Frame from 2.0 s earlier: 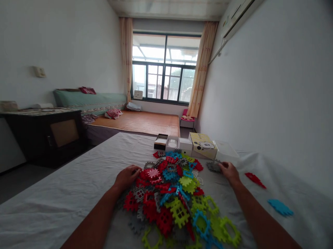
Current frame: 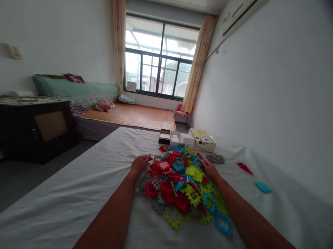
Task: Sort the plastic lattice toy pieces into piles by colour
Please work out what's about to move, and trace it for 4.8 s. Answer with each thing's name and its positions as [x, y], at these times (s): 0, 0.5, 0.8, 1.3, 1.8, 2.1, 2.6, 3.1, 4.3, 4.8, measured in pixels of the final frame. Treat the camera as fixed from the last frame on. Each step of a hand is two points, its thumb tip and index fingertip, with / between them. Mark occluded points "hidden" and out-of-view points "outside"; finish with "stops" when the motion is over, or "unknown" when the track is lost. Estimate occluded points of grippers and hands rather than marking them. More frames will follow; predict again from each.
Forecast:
blue toothed tile: [197, 160] [266, 185] [270, 186] [270, 186] [270, 186] [270, 186] [270, 186] hidden hidden hidden
blue solid square tile: hidden hidden hidden hidden [180, 161] [188, 161] [206, 169] [260, 177] [281, 192] [281, 192]
blue toothed ring: [209, 203] [209, 203] [209, 203] [209, 203] [209, 203] [209, 203] [209, 203] [209, 203] [213, 191] [265, 182]
right hand: [200, 160]/[198, 162] [267, 180]/[264, 181] [262, 182]/[261, 178] [235, 174]/[232, 169] [183, 167]/[178, 161] [191, 163]/[191, 162] [207, 165]/[206, 169] [263, 172]/[262, 173] [214, 198]/[207, 183] [256, 181]/[256, 178]

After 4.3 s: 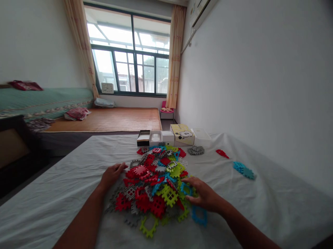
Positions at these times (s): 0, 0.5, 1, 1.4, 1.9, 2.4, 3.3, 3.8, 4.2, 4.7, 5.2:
blue toothed ring: [187, 190] [236, 166] [241, 167] hidden hidden hidden hidden hidden hidden hidden hidden
blue open square frame: [199, 214] [199, 214] [201, 204] [241, 165] [237, 167] [237, 167] [237, 167] [237, 167] [237, 167] [237, 167] hidden
blue lattice piece: hidden hidden hidden hidden hidden hidden [169, 173] [173, 170] [176, 166] [201, 150] [239, 165]
right hand: [189, 196]/[182, 181] [229, 167]/[229, 164] [203, 204]/[198, 200] [240, 162]/[242, 160] [178, 181]/[170, 174] unknown

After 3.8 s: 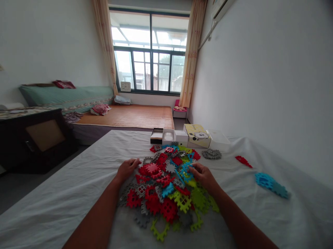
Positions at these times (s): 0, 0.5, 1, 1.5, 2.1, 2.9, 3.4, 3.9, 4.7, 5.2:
blue lattice piece: [186, 172] [190, 168] [218, 154] [266, 177] [262, 180] [262, 180] [262, 180] [262, 180] [262, 180] hidden
right hand: [191, 169]/[190, 170] [195, 169]/[192, 167] [222, 154]/[222, 152] [276, 176]/[279, 176] [187, 179]/[186, 165] [192, 176]/[188, 165] [191, 178]/[189, 169] [202, 163]/[199, 163] [209, 166]/[208, 166] [231, 170]/[229, 167]

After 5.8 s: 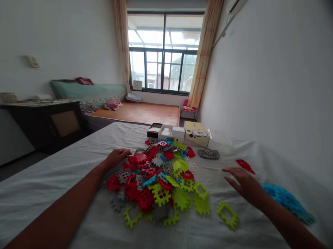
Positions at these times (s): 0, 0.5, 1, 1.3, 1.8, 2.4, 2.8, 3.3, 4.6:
red lattice piece: [187, 175] [189, 169] [240, 162] [240, 163] [240, 163] hidden hidden hidden hidden
red toothed tile: [190, 152] [190, 152] [190, 152] [190, 152] [204, 151] [234, 161] [234, 161] hidden hidden
red toothed tile: hidden hidden hidden hidden [181, 156] [181, 156] [181, 156] [237, 154] hidden
red gear piece: hidden hidden hidden [168, 156] [168, 156] [168, 156] [168, 156] [168, 156] [237, 158]
right hand: [228, 179]/[224, 172] [196, 171]/[192, 168] [240, 156]/[240, 153] [191, 155]/[190, 148] [205, 151]/[204, 152] [192, 155]/[191, 149] [183, 161]/[183, 156] [233, 156]/[237, 155] [242, 159]/[240, 156]

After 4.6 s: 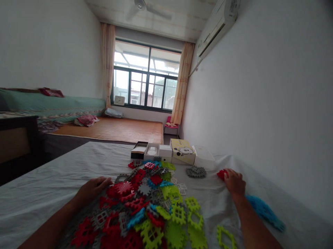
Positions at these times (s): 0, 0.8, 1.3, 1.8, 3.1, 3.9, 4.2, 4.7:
green rectangular tile: hidden hidden hidden [175, 210] [165, 192] [226, 204] [228, 208] [228, 208]
right hand: [226, 174]/[224, 171] [180, 198]/[178, 191] [196, 221]/[191, 198] [185, 218]/[178, 200] [175, 194]/[173, 183] [229, 194]/[224, 194] [199, 187]/[196, 180] [180, 202]/[177, 191]

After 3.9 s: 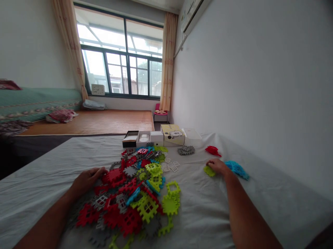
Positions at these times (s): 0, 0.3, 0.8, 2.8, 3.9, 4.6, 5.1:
small green frame: [173, 188] [173, 188] [173, 188] [213, 169] [218, 174] hidden hidden
green solid gear: [170, 204] [170, 204] [170, 204] [170, 204] [212, 166] [210, 176] [210, 176]
green toothed ring: hidden hidden hidden hidden [171, 194] [173, 193] [210, 167]
right hand: [212, 163]/[208, 164] [188, 162]/[185, 156] [172, 175]/[169, 168] [209, 170]/[209, 166] [214, 160]/[210, 160] [175, 202]/[165, 190] [204, 166]/[207, 163]

